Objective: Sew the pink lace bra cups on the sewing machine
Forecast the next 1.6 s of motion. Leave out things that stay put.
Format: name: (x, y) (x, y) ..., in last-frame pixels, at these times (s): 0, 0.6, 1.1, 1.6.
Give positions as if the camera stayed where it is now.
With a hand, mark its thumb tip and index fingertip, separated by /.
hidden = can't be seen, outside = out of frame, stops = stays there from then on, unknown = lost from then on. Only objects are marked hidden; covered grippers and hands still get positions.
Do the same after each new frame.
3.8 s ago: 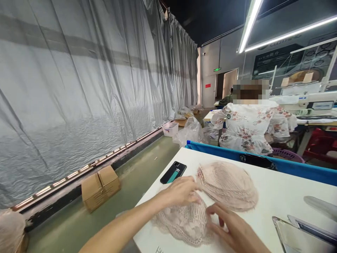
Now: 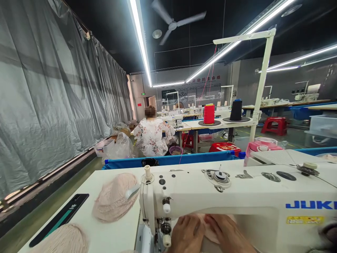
sheer pale pink mesh piece: (210, 231) (209, 231) outside hidden
left hand: (198, 233)/(202, 224) (196, 231)/(201, 224) outside unknown
right hand: (208, 216)/(204, 223) (213, 216)/(205, 215) outside unknown

